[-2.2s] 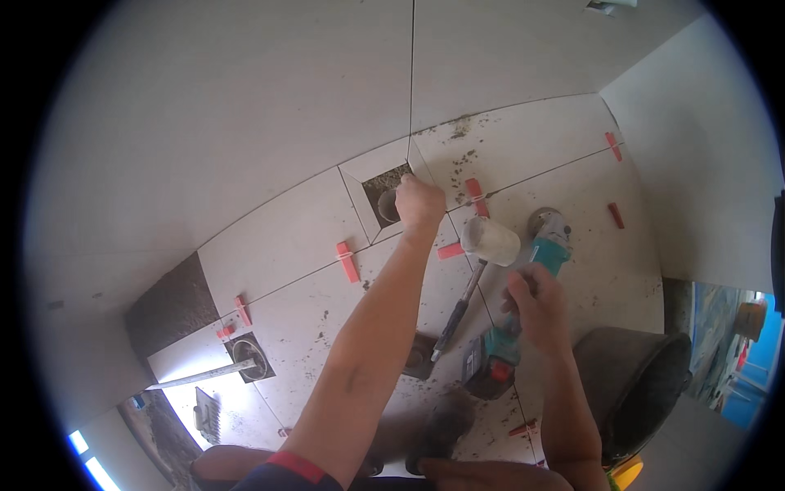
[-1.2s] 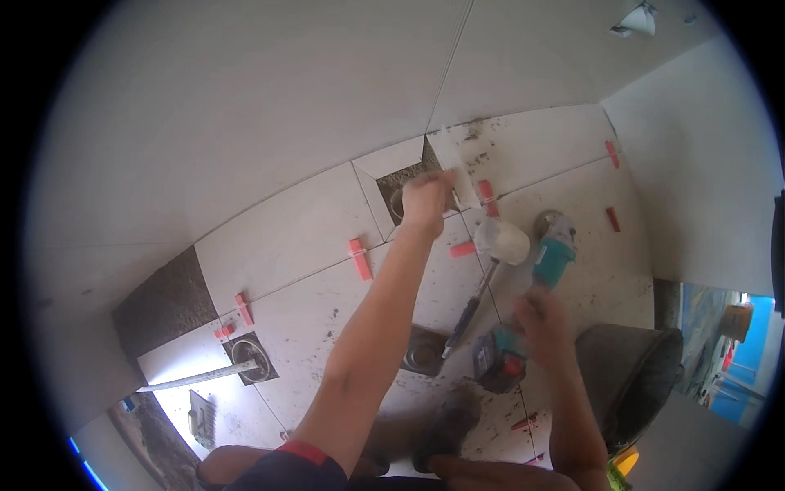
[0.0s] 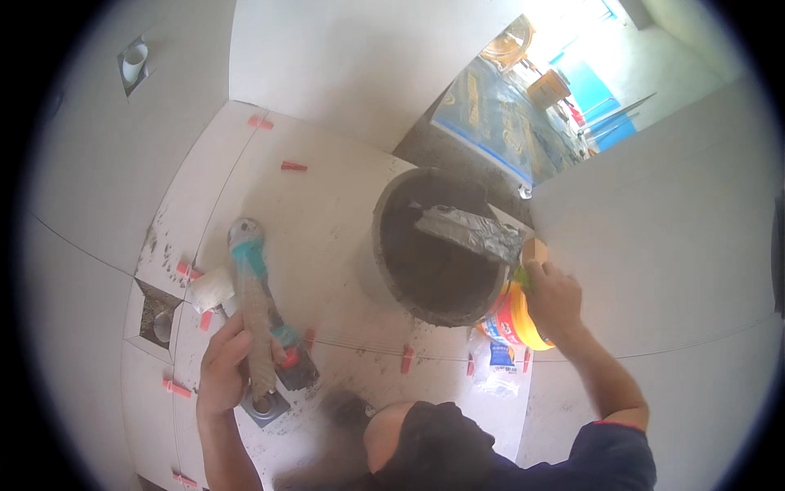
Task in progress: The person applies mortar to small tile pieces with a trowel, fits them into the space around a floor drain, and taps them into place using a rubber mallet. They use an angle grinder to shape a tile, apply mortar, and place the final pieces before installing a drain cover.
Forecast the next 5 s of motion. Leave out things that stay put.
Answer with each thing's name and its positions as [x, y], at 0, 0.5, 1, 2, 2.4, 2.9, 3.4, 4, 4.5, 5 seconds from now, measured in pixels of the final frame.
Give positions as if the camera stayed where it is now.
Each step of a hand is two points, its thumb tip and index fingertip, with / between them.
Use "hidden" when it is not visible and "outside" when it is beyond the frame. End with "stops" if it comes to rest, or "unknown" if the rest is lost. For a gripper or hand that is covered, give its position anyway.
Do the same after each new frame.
trapezoid white tile piece: [256, 338] [258, 310] [292, 265] [199, 267] [202, 254] [237, 298] [221, 317] [235, 345] [224, 351] [241, 363]
green-handled trowel: [482, 237] [504, 246] [366, 315] [337, 329] [309, 306] [299, 300] [307, 314] [295, 300] [295, 301] [299, 224]
left hand: [244, 330]/[267, 307] [306, 292]/[311, 308] [280, 267]/[298, 273] [191, 265]/[212, 262] [215, 269]/[228, 281] [224, 292]/[242, 296] [202, 309]/[226, 299] [208, 338]/[254, 314] [194, 337]/[244, 312] [210, 356]/[264, 329]
right hand: [527, 288]/[530, 269] [505, 341]/[507, 325] [447, 367]/[437, 376] [406, 372]/[405, 372] [391, 352]/[397, 356] [392, 340]/[380, 353] [390, 353]/[403, 364] [386, 345]/[392, 343] [409, 339]/[413, 316] [399, 265]/[401, 259]

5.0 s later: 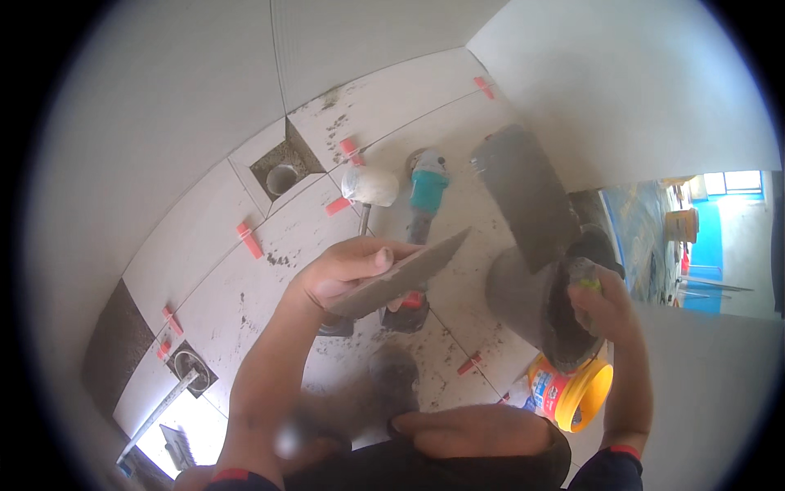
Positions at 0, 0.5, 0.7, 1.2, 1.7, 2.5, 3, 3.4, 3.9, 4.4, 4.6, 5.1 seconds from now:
trapezoid white tile piece: [399, 277] [311, 194] [296, 164] [297, 141] [303, 149] [309, 158] [306, 148] stops
green-handled trowel: [530, 205] [603, 366] [576, 376] [575, 378] [575, 378] [575, 378] hidden hidden hidden hidden hidden hidden
white-headed rubber mallet: [367, 209] [367, 209] [367, 209] [367, 209] [367, 209] [367, 209] [367, 209] [368, 212] [417, 32] [355, 103] [350, 106] [344, 113]
left hand: [391, 252]/[430, 262] [307, 184]/[316, 197] [302, 167]/[297, 174] [312, 149]/[296, 156] [304, 144]/[285, 148] [308, 143]/[291, 140] [306, 158]/[289, 122] unknown
right hand: [572, 293]/[571, 290] [609, 386]/[613, 371] [581, 391]/[582, 381] [508, 382]/[507, 381] [497, 381]/[497, 381] [480, 371]/[481, 368] [376, 238]/[381, 237] [359, 225]/[363, 229] [389, 51]/[381, 49] [328, 120]/[322, 117] [332, 124]/[327, 119] [314, 131]/[322, 124]

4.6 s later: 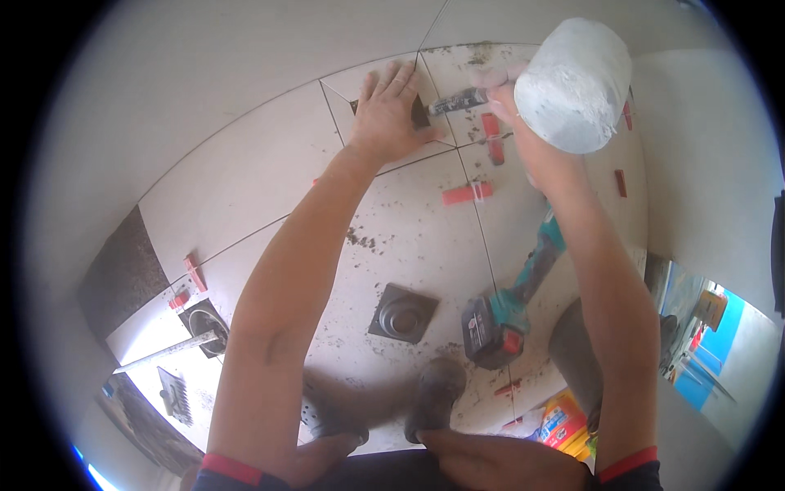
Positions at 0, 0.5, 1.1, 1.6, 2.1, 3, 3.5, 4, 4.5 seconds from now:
white-headed rubber mallet: [540, 91] [532, 98] [533, 102] [531, 108] [525, 109] [541, 108] [524, 117] [520, 122] [526, 114]
left hand: [437, 131]/[417, 70] [437, 131]/[419, 70] [440, 132]/[416, 71] [439, 132]/[417, 71] [438, 130]/[418, 71] [489, 211]/[478, 161] [476, 193]/[463, 152] stops
right hand: [502, 99]/[495, 88] [480, 99]/[488, 92] [487, 101]/[480, 97] [493, 107]/[488, 103] [484, 109]/[484, 113] [490, 103]/[490, 99] [477, 118]/[472, 120] [472, 130]/[472, 125] [476, 119]/[475, 110]

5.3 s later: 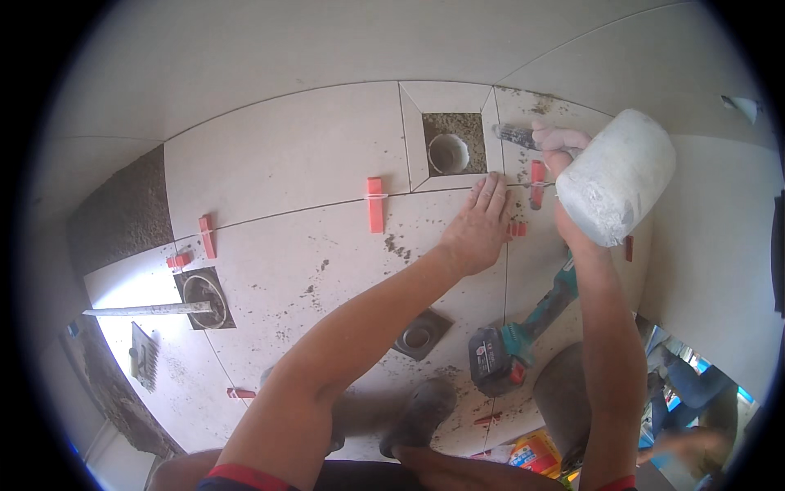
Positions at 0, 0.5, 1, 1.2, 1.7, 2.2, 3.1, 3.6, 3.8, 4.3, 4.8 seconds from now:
white-headed rubber mallet: [585, 162] [582, 166] [584, 182] [594, 187] [644, 215] [676, 268] [646, 199] [625, 287] [591, 299] [598, 318] [598, 318]
left hand: [508, 234]/[508, 190] [507, 231]/[508, 190] [503, 230]/[515, 193] [500, 234]/[512, 196] [498, 228]/[508, 190] [494, 231]/[504, 193] [498, 224]/[507, 191] [404, 119]/[409, 117] [389, 120]/[394, 117] [351, 148]/[350, 143] [304, 198]/[303, 190]
right hand: [552, 159]/[544, 146] [551, 161]/[549, 150] [547, 178]/[548, 165] [554, 178]/[556, 165] [605, 188]/[609, 187] [644, 237]/[648, 230] [608, 186]/[612, 172] [618, 279]/[619, 277] [578, 299]/[580, 300] [613, 267]/[621, 266] [461, 158]/[455, 170]

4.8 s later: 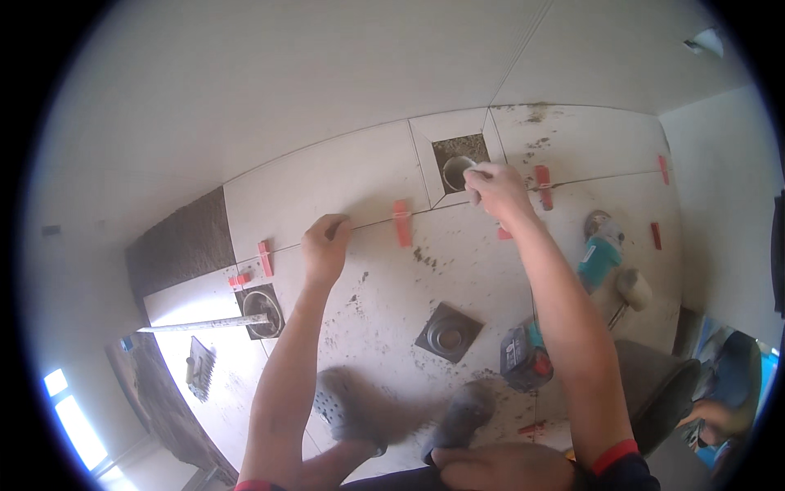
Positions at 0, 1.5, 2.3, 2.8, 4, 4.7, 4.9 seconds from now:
trapezoid white tile piece: [427, 163] [364, 234] [357, 283] [358, 280] [408, 290] [614, 306] [586, 302]
green-handled trowel: outside outside outside outside outside [626, 483] [663, 448]
left hand: [347, 224]/[346, 219] [369, 232]/[370, 240] [368, 274]/[347, 258] [368, 274]/[348, 261] [397, 241]/[418, 239] [656, 276]/[627, 289] [617, 265]/[600, 281]
right hand: [471, 176]/[470, 187] [384, 252]/[397, 254] [504, 150]/[510, 148] [506, 155]/[511, 156] [668, 225]/[683, 245] [604, 490]/[606, 490] [646, 458]/[632, 462]

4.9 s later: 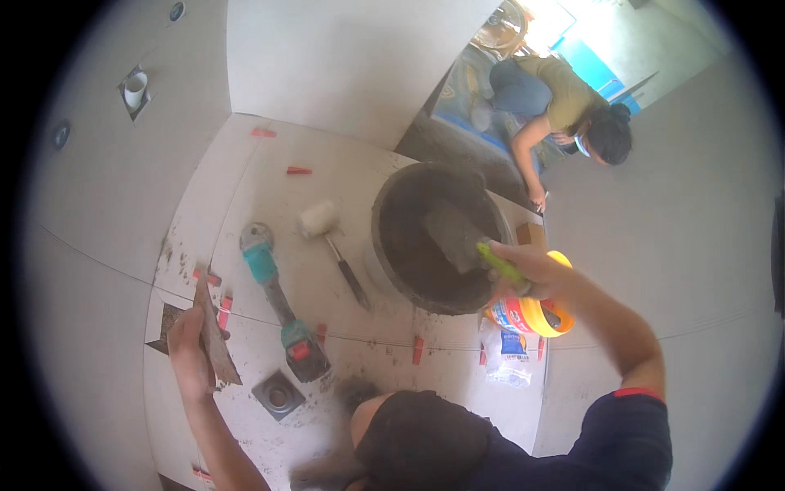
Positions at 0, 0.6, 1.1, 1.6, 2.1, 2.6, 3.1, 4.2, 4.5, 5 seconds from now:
trapezoid white tile piece: [215, 334] [212, 345] [234, 338] [237, 326] [230, 359] [211, 347] [188, 344] [168, 341] [190, 344] [230, 352]
green-handled trowel: [464, 241] [431, 211] [435, 229] [374, 254] [271, 279] [291, 310] [297, 316] [267, 334] [266, 326] [274, 333]
left hand: [195, 305]/[214, 311] [188, 329]/[205, 321] [210, 321]/[225, 329] [214, 314]/[235, 323] [198, 333]/[222, 340] [178, 328]/[204, 336] [157, 334]/[174, 329] [141, 340]/[149, 318] [157, 338]/[180, 315] [189, 345]/[236, 316]
right hand: [491, 250]/[490, 266] [420, 254]/[425, 264] [486, 283]/[480, 276] [479, 337]/[449, 319] [353, 366]/[339, 345] [364, 356]/[348, 334] [366, 356]/[355, 337] [381, 362]/[371, 357] [395, 352]/[383, 342] [402, 340]/[397, 329]

